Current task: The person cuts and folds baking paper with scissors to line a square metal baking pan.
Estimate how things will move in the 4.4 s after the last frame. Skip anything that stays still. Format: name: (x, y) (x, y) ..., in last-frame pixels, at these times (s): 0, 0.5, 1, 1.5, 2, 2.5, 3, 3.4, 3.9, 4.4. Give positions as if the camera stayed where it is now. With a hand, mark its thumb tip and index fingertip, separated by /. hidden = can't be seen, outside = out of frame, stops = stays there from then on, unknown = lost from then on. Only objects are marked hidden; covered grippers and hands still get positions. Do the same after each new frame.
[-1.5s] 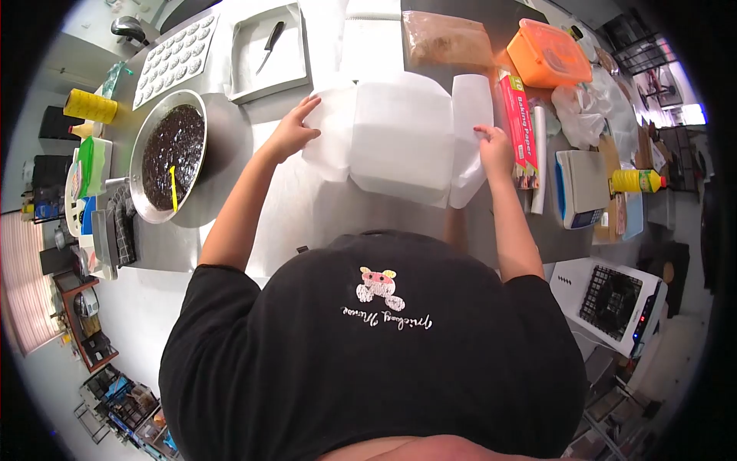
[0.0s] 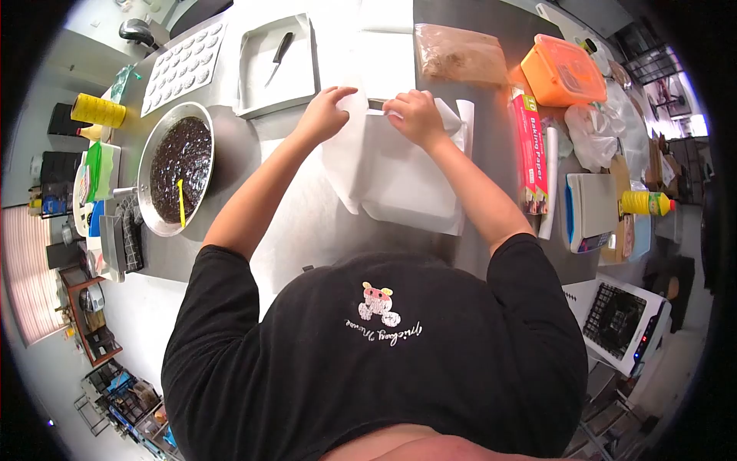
left hand: (343, 116)/(353, 93) (355, 101)/(335, 64) (349, 94)/(351, 89) (381, 111)/(383, 104) (377, 147)/(376, 147) (393, 151)/(389, 136) (392, 153)/(388, 136) (389, 150)/(385, 128) (391, 146)/(383, 123) (339, 148)/(359, 140)
right hand: (392, 114)/(390, 112) (399, 118)/(393, 115) (397, 114)/(396, 116) (391, 118)/(393, 116) (388, 104)/(389, 103) (385, 110)/(386, 110) (385, 126)/(385, 113) (400, 127)/(399, 119) (413, 114)/(414, 111) (386, 220)/(382, 183)

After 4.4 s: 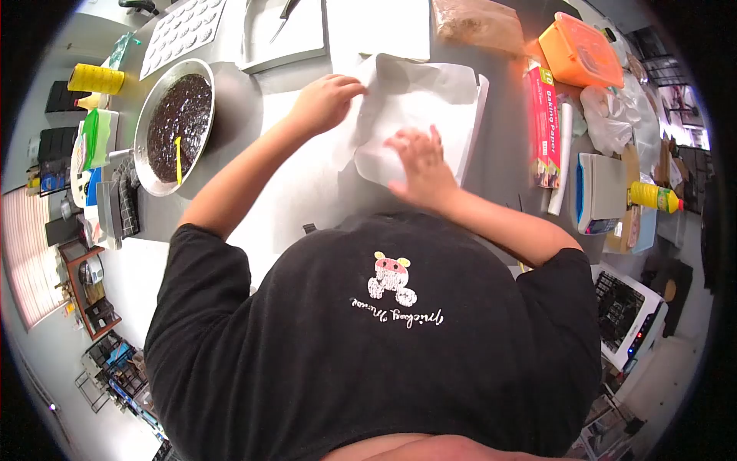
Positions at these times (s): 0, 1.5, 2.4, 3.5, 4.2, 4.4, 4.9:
left hand: (347, 98)/(370, 91) (322, 130)/(345, 132) (322, 130)/(343, 132) (333, 160)/(362, 159) (350, 153)/(350, 147) (358, 161)/(359, 156) (376, 156)/(378, 144)
right hand: (394, 176)/(393, 135) (400, 161)/(396, 155) (400, 146)/(401, 146) (396, 137)/(396, 135) (392, 142)/(393, 139) stops

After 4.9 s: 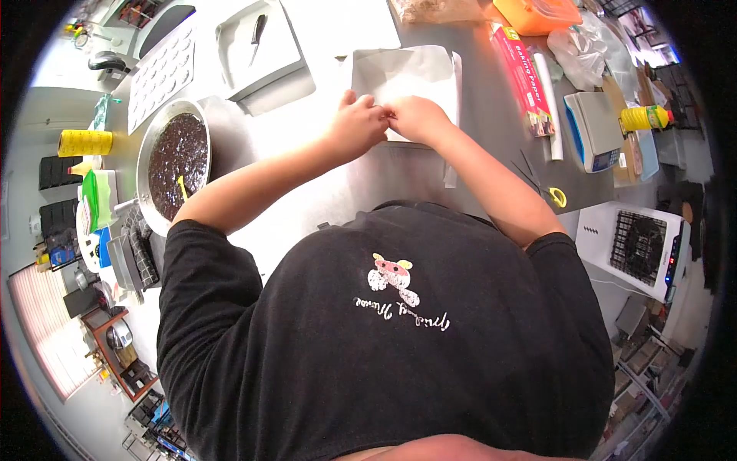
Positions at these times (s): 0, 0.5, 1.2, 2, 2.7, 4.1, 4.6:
white baking paper sheet: (402, 91) (400, 91) (401, 93) (401, 91) (401, 90) (408, 99) (417, 103)
left hand: (378, 140)/(377, 129) (340, 127)/(335, 114) (350, 136)/(360, 131) (359, 140)/(353, 133) (367, 140)/(361, 131) (399, 101)/(399, 94) (397, 118)/(401, 97)
right hand: (389, 121)/(386, 120) (385, 127)/(381, 123) (424, 144)/(410, 129) (402, 144)/(390, 136) (386, 142)/(379, 137) (470, 76)/(465, 55) (477, 65)/(468, 58)

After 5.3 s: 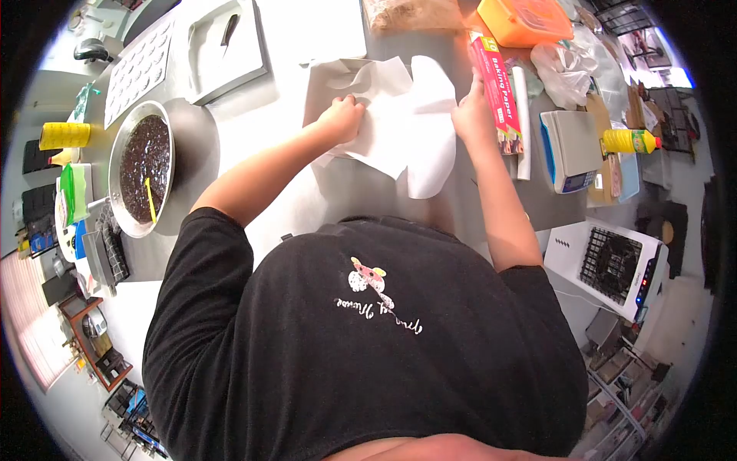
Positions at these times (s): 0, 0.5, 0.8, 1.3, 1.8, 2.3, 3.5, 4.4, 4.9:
left hand: (351, 133)/(356, 111) (354, 129)/(357, 116) (361, 125)/(360, 117) (409, 111)/(407, 109) (407, 114)/(404, 111) (397, 103)/(391, 91) (386, 83)/(403, 78) (398, 86)/(394, 83) (393, 87)/(401, 82)
right hand: (456, 108)/(480, 73) (438, 98)/(456, 93) (444, 88)/(449, 70) (433, 86)/(444, 62) (442, 92)/(451, 68) (431, 83)/(436, 70) (415, 77)/(403, 72) (432, 71)/(423, 65) (431, 72)/(423, 66)

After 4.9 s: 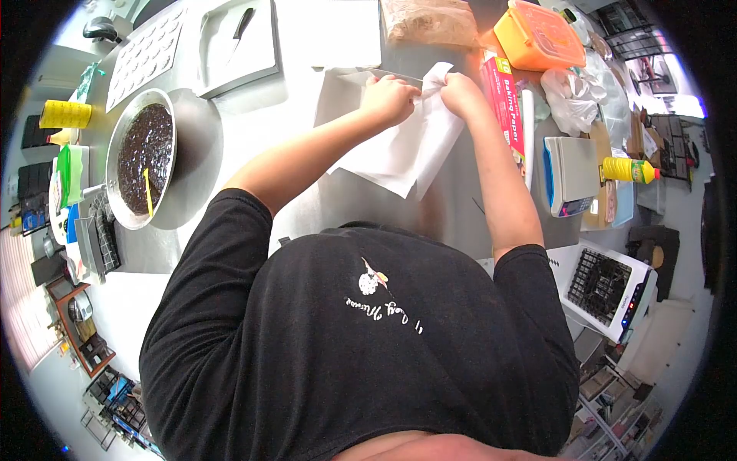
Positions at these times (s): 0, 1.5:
right hand: (447, 91)/(438, 83) (445, 76)/(452, 76)

